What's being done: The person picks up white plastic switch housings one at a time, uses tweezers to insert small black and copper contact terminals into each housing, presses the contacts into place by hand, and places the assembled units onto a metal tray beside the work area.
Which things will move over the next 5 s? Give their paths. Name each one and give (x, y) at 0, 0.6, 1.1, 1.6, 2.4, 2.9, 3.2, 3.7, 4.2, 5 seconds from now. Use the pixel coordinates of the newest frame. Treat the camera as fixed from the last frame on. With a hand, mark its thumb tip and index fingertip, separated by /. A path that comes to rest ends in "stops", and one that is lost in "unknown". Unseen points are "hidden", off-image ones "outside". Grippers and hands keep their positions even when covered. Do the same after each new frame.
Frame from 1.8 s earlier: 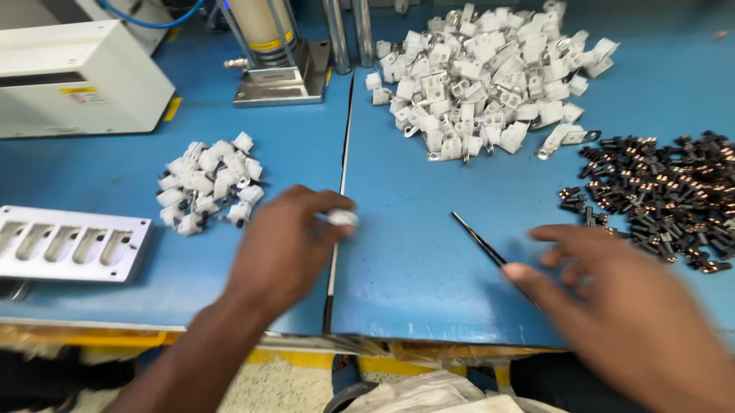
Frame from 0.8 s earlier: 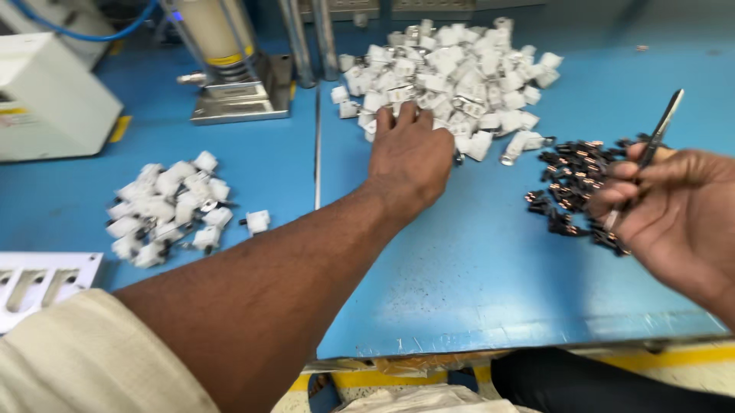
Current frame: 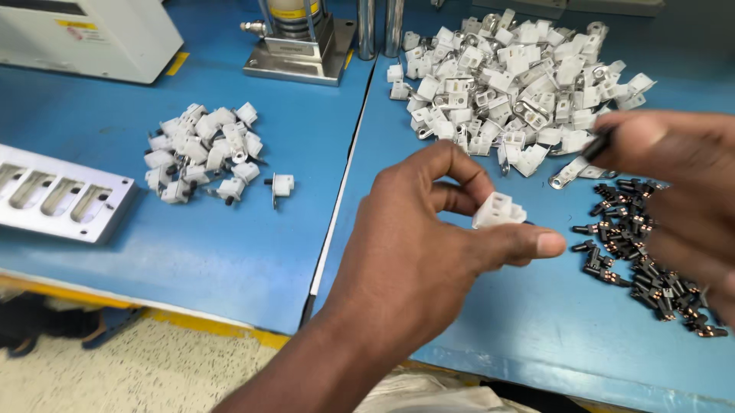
black tweezers: (681, 217) (637, 216) (641, 155) (594, 160) (652, 215) (639, 208) (623, 214) (594, 224) (659, 228) (626, 243)
white switch housing: (498, 213) (432, 193) (517, 225) (408, 242) (302, 205) stops
white switch housing: hidden hidden hidden hidden (462, 255) (510, 237) (439, 254) (489, 252) (503, 240) (465, 207)
black and copper contact terminal: (597, 146) (492, 193) (534, 213) hidden hidden hidden hidden hidden hidden hidden
black and copper contact terminal: hidden hidden hidden hidden hidden hidden (589, 246) (559, 233) (519, 215) (488, 203)
left hand: (555, 247)/(487, 218) (458, 226)/(415, 199) (582, 270)/(514, 245) (455, 269)/(423, 260) (474, 277)/(462, 271) (531, 258)/(518, 239) (465, 275)/(458, 257) (511, 276)/(497, 256) (537, 261)/(512, 235) (494, 234)/(482, 206)
right hand: (614, 160)/(587, 153) (536, 207)/(534, 202) (681, 125)/(640, 106) (564, 155)/(564, 150) (594, 240)/(602, 218) (603, 232)/(608, 227) (584, 232)/(591, 221) (561, 244)/(570, 239) (543, 226)/(548, 212) (596, 194)/(581, 193)

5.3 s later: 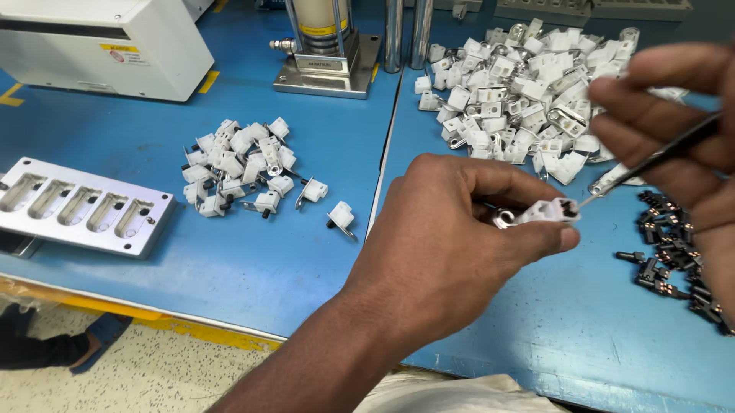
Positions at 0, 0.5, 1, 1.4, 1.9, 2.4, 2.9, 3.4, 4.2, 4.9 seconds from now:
black tweezers: (660, 157) (576, 166) (513, 146) (569, 171) (650, 232) (657, 211) (599, 283) (653, 208) (508, 138) outside
white switch housing: (549, 212) (502, 194) (393, 207) (334, 173) stops
white switch housing: hidden hidden (484, 155) (508, 189) (567, 273) (514, 246) (479, 253) (547, 256) (412, 228) (341, 213)
white switch housing: hidden hidden hidden hidden (474, 154) (474, 154) (474, 154) (474, 154) (480, 154) (531, 272)
black and copper contact terminal: hidden hidden hidden hidden (613, 252) (542, 238) (500, 247) (559, 251) hidden hidden
left hand: (561, 244)/(550, 225) (522, 221)/(508, 209) (413, 226)/(407, 217) (456, 213)/(444, 181) (583, 296)/(565, 273) (536, 272)/(536, 235) (503, 277)/(492, 250) (554, 291)/(536, 265) (398, 211)/(396, 182) (550, 281)/(531, 277)
right hand: (715, 114)/(673, 82) (625, 105)/(605, 94) (481, 176)/(521, 157) (507, 196)/(539, 201) (626, 263)/(648, 259) (577, 251)/(604, 252) (602, 194)/(576, 215) outside/(667, 76) (489, 159)/(507, 163) (629, 289)/(641, 274)

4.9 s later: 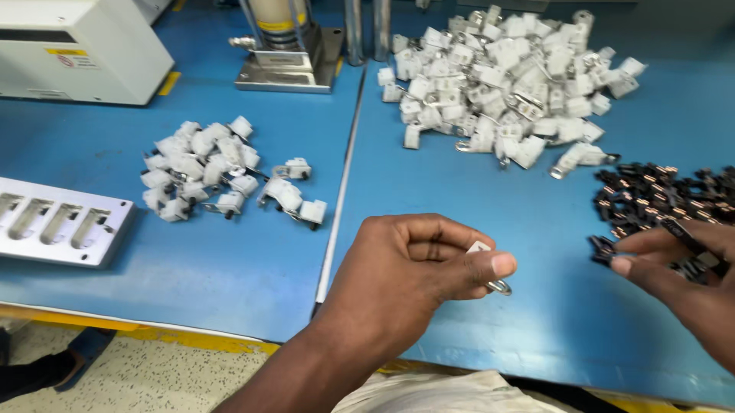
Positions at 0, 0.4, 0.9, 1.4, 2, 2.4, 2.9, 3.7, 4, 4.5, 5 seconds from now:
black tweezers: (693, 245) (656, 244) (608, 242) (581, 156) (428, 128) (477, 168) (652, 260) (545, 246) (542, 219) (596, 193) (596, 227)
white switch housing: (482, 255) (513, 256) (458, 218) (471, 216) (336, 222) (330, 218) (321, 213) stops
white switch housing: (411, 137) (411, 137) (411, 137) (411, 137) (421, 138) (436, 180) (516, 266) (465, 271) (459, 258) (517, 251) (399, 251)
black and copper contact terminal: (605, 255) (623, 230) (504, 215) (504, 209) hidden hidden hidden hidden hidden hidden hidden
black and copper contact terminal: hidden hidden hidden hidden hidden hidden (600, 264) hidden hidden (526, 244) hidden
left hand: (505, 262)/(492, 260) (536, 276)/(518, 255) (484, 239)/(476, 217) (528, 242)/(504, 216) (341, 221)/(337, 210) (439, 197)/(427, 165) (529, 287)/(524, 270) (467, 301)/(476, 270) (468, 283)/(474, 264) (535, 279)/(527, 257) (424, 265)/(418, 261)
right hand: (593, 266)/(604, 250) (618, 240)/(628, 240) (539, 225)/(547, 205) (636, 53)/(573, 61) (424, 155)/(431, 122) (454, 184)/(471, 189) (608, 277)/(619, 258) (491, 253)/(520, 268) (504, 264)/(525, 253) (673, 131)/(610, 120) (626, 203)/(612, 198)

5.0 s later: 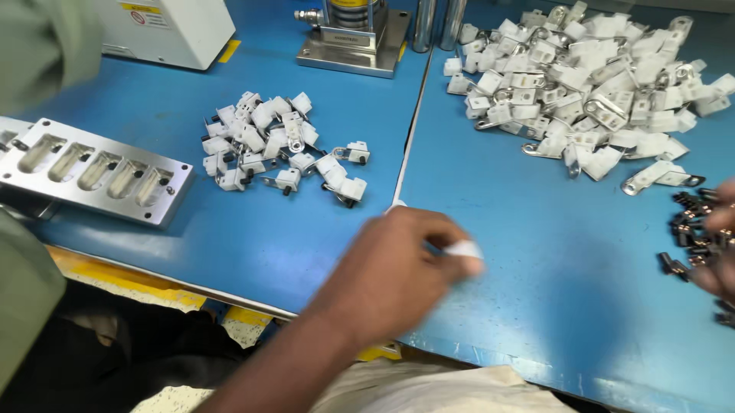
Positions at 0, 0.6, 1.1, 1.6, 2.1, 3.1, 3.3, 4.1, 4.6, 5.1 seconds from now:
black tweezers: (673, 251) (657, 278) (706, 259) outside outside (699, 201) (657, 216) (691, 272) outside (720, 286)
white switch housing: (463, 250) (432, 230) (404, 212) stops
white switch housing: hidden hidden (549, 196) (586, 248) (641, 267) (602, 226) (586, 233) (427, 210) stops
white switch housing: hidden hidden hidden hidden hidden hidden hidden (554, 255) (618, 271) (591, 246)
black and copper contact terminal: hidden (595, 262) (605, 254) (613, 247) (646, 264) (614, 228) hidden hidden hidden hidden
black and copper contact terminal: hidden hidden hidden hidden hidden hidden hidden hidden (662, 228) (614, 231)
left hand: (485, 267)/(474, 263) (569, 169)/(595, 137) (557, 213)/(554, 190) (609, 275)/(592, 255) (651, 296)/(624, 274) (624, 255)/(598, 233) (617, 265)/(595, 240) (604, 278)/(574, 277) (646, 306)/(610, 276) (637, 271)/(611, 248)
right hand: (697, 229)/(678, 222) (605, 284)/(620, 275) (629, 273)/(642, 257) (627, 268)/(623, 240) outside outside/(661, 165) (722, 147)/(656, 164) (637, 288)/(638, 261) (670, 239)/(680, 239) (648, 253)/(641, 256)

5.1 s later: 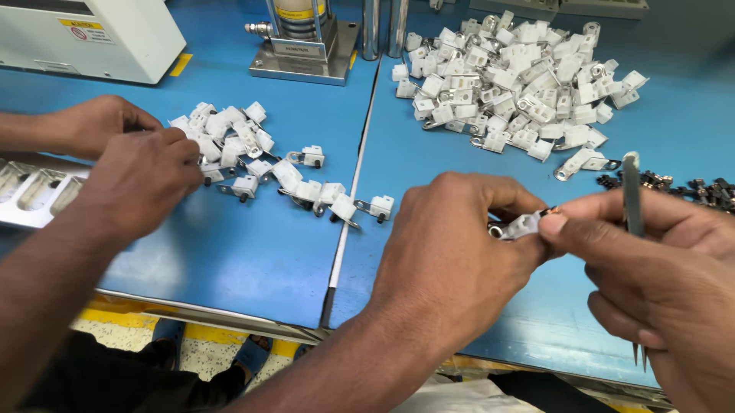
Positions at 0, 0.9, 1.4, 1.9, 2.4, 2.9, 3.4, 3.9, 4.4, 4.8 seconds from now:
black tweezers: (634, 252) (651, 192) (590, 211) (625, 206) (579, 244) (660, 176) (592, 245) (610, 170) (638, 166) (554, 205)
white switch housing: (523, 226) (555, 243) (527, 247) (395, 236) (369, 191) stops
white switch housing: hidden hidden hidden hidden hidden (513, 182) (458, 211) (531, 214) (407, 220) (400, 213)
white switch housing: hidden hidden hidden (598, 165) (598, 165) (598, 165) (598, 165) (605, 176) (610, 183) (487, 200)
black and copper contact terminal: (548, 213) (566, 239) hidden hidden hidden hidden hidden hidden hidden hidden
black and copper contact terminal: hidden hidden hidden hidden hidden (545, 179) (477, 208) (545, 215) hidden hidden
left hand: (555, 242)/(538, 226) (575, 272)/(555, 251) (548, 281)/(527, 259) (412, 261)/(393, 237) (577, 186)/(557, 176) (521, 205)/(510, 186) (491, 230)/(476, 211) (562, 246)/(535, 227) (419, 248)/(403, 240) (511, 170)/(508, 198)
right hand: (575, 230)/(572, 234) (734, 131)/(644, 152) (635, 159)/(591, 168) (582, 226)/(603, 220) (545, 254)/(561, 251) (575, 189)/(582, 179) (573, 180)/(567, 183) (680, 106)/(601, 128) (602, 192)/(626, 180) (532, 231)/(536, 219)

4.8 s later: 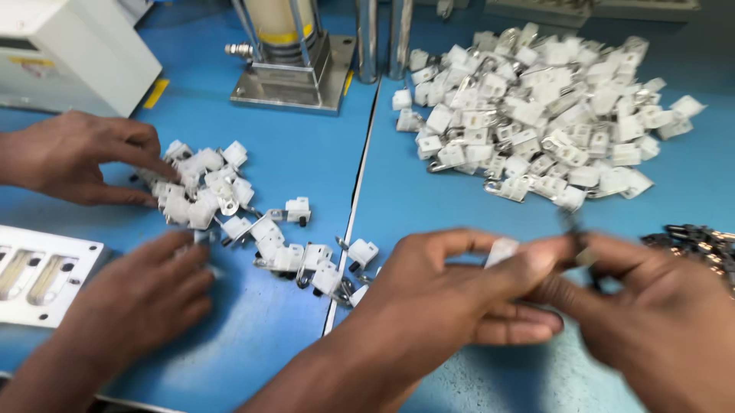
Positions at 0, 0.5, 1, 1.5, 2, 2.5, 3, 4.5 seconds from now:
black tweezers: (581, 252) (658, 191) (636, 192) (686, 200) (722, 239) (710, 250) (644, 238) (562, 177)
white switch housing: (397, 292) (384, 285) (384, 285) (384, 285) (384, 285) hidden hidden hidden
white switch housing: (503, 252) (503, 326) (481, 323) (482, 281) (559, 268) (551, 315) (535, 290) (426, 309)
black and copper contact terminal: hidden hidden (589, 212) (572, 213) (568, 249) (561, 308) (544, 284) hidden
left hand: (536, 248)/(530, 266) (559, 348)/(533, 366) (515, 364)/(495, 343) (508, 320)/(495, 305) (615, 309)/(600, 265) (581, 365)/(562, 341) (572, 337)/(551, 313) (431, 289)/(387, 256)
right hand: (555, 284)/(559, 265) (621, 222)/(640, 215) (586, 228)/(598, 210) (574, 207)/(582, 217) (623, 271)/(631, 257) outside/(729, 133) outside/(674, 120) (523, 210)/(546, 196)

